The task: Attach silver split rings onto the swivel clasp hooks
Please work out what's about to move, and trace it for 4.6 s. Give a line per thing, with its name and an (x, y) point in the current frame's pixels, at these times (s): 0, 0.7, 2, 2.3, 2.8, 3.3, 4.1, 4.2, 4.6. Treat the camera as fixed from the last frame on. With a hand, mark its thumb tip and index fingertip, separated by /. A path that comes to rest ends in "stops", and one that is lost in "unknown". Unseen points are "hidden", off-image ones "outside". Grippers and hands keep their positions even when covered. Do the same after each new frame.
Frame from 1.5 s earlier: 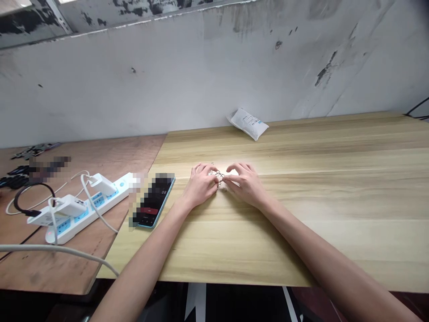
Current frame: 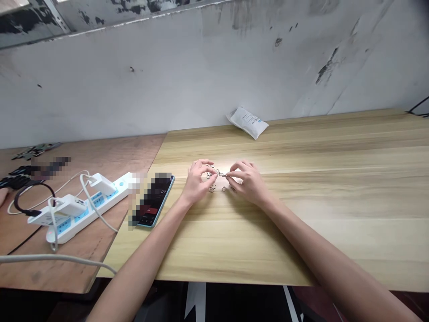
silver swivel clasp hook: (232, 189) (232, 189) (232, 189) (233, 186) (227, 183) stops
silver split ring: (223, 189) (223, 189) (223, 189) (223, 189) (224, 186) (224, 185) (221, 182) (222, 182) (218, 178)
left hand: (216, 174)/(216, 176) (219, 176)/(218, 175) (213, 183)/(211, 186) (220, 189)/(217, 186) (225, 185)/(223, 188) (225, 187)/(224, 188) (223, 182)/(224, 181) (223, 182)/(224, 181) (217, 180)/(219, 180)
right hand: (227, 175)/(224, 178) (225, 177)/(222, 176) (230, 180)/(232, 181) (233, 185)/(235, 188) (230, 185)/(231, 188) (226, 183)/(227, 185) (225, 183)/(224, 186) (225, 183)/(224, 185) (228, 183)/(229, 186)

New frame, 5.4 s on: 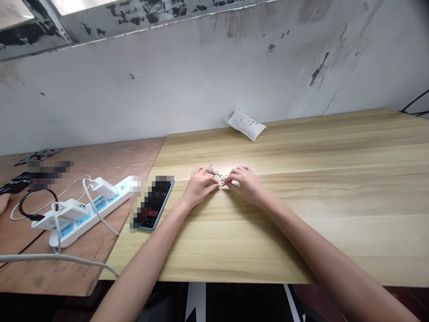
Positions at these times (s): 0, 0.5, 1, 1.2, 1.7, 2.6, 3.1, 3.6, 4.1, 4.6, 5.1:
silver swivel clasp hook: hidden hidden hidden hidden hidden hidden (241, 186) (237, 186) (225, 182) stops
left hand: (219, 185)/(218, 186) (219, 186)/(218, 187) (218, 179)/(217, 180) (219, 177)/(218, 178) (218, 175)/(218, 176) (211, 180)/(212, 176) (213, 189)/(211, 188) (216, 188)/(214, 189) (224, 187)/(223, 187) (222, 187)/(220, 189) (217, 183)/(218, 185)
right hand: (226, 182)/(224, 185) (226, 180)/(223, 183) (226, 182)/(225, 185) (221, 182)/(221, 184) (222, 179)/(220, 181) (223, 178)/(222, 180) (244, 178)/(243, 183) (244, 182)/(242, 187) (227, 185)/(230, 189) (228, 183)/(229, 185) (227, 183)/(226, 186)

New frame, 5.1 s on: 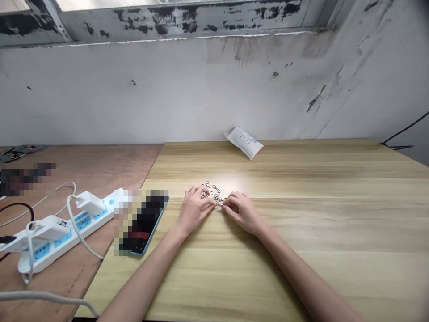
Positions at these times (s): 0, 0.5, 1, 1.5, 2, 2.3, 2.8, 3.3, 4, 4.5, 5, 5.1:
left hand: (214, 205)/(214, 206) (215, 205)/(214, 206) (217, 205)/(213, 206) (217, 207)/(213, 209) (219, 210)/(215, 208) (220, 209)/(222, 207) (215, 201)/(218, 201) (215, 203)/(218, 205) (212, 202)/(211, 199) (200, 203)/(201, 204) (207, 204)/(204, 207) (208, 208)/(207, 210)
right hand: (224, 206)/(224, 208) (226, 205)/(225, 207) (225, 205)/(223, 208) (224, 206)/(222, 210) (224, 207)/(221, 209) (228, 203)/(224, 206) (228, 201)/(227, 206) (225, 201)/(225, 207) (227, 202)/(227, 207) (237, 203)/(233, 204) (233, 211)/(236, 217) (232, 208)/(235, 214)

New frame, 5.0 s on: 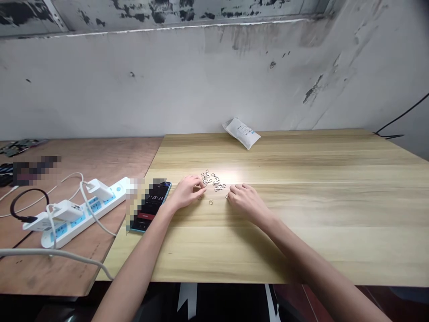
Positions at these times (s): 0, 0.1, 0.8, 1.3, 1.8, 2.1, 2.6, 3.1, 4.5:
silver swivel clasp hook: (229, 198) (227, 197) (220, 191) (220, 188) (219, 187) (219, 189) (218, 190) (220, 187) (221, 186)
silver split ring: (211, 202) (211, 202) (213, 197) (213, 190) (212, 184) (213, 184) (220, 190) (222, 187) (223, 182)
left hand: (206, 189)/(204, 192) (207, 193)/(207, 194) (217, 201)/(215, 205) (214, 191)/(215, 194) (212, 188)/(215, 188) (213, 186)/(218, 186) (212, 185)/(216, 186) (215, 186)/(217, 188) (221, 188)/(221, 190)
right hand: (230, 195)/(233, 200) (230, 193)/(232, 198) (223, 194)/(223, 196) (224, 192)/(223, 194) (223, 193)/(222, 193) (221, 194)/(218, 193) (221, 192)/(220, 195) (224, 188)/(223, 190) (221, 189)/(216, 190)

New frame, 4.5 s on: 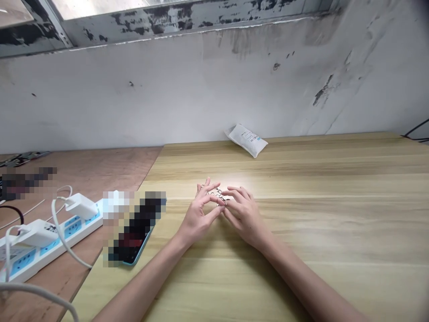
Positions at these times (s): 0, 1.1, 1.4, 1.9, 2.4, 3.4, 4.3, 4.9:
silver swivel clasp hook: hidden hidden hidden hidden (252, 218) (222, 220) (222, 208) (220, 210)
left hand: (224, 206)/(225, 208) (215, 203)/(215, 203) (216, 203)/(219, 206) (201, 217)/(201, 212) (205, 216)/(203, 216) (212, 212)/(208, 215) (215, 215)/(212, 216) (217, 216)/(214, 217)
right hand: (224, 207)/(218, 208) (222, 210)/(220, 214) (224, 212)/(220, 217) (231, 206)/(228, 211) (253, 215)/(264, 218) (230, 220)/(229, 223) (226, 209)/(225, 214) (223, 211)/(222, 216)

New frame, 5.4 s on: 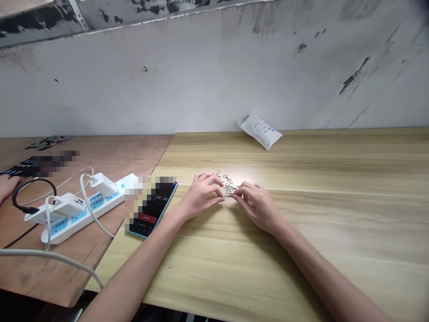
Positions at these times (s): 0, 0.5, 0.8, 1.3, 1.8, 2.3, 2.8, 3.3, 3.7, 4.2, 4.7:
silver split ring: (225, 198) (226, 199) (226, 199) (225, 197) (224, 200) (230, 194) (227, 190) stops
left hand: (224, 199)/(222, 200) (225, 199)/(223, 201) (225, 200)/(223, 202) (227, 198)/(221, 200) (229, 202)/(225, 202) (231, 197)/(232, 196) (226, 192)/(227, 192) (224, 191)/(227, 194) (227, 189)/(227, 191) (230, 193)/(230, 191) (227, 192)/(229, 194)
right hand: (236, 194)/(234, 199) (235, 195)/(234, 200) (234, 196)/(232, 200) (232, 196)/(231, 200) (227, 199)/(226, 204) (237, 186)/(233, 190) (233, 191)/(231, 197) (232, 192)/(231, 202) (236, 188)/(235, 199) (238, 186)/(235, 195) (237, 188)/(236, 199)

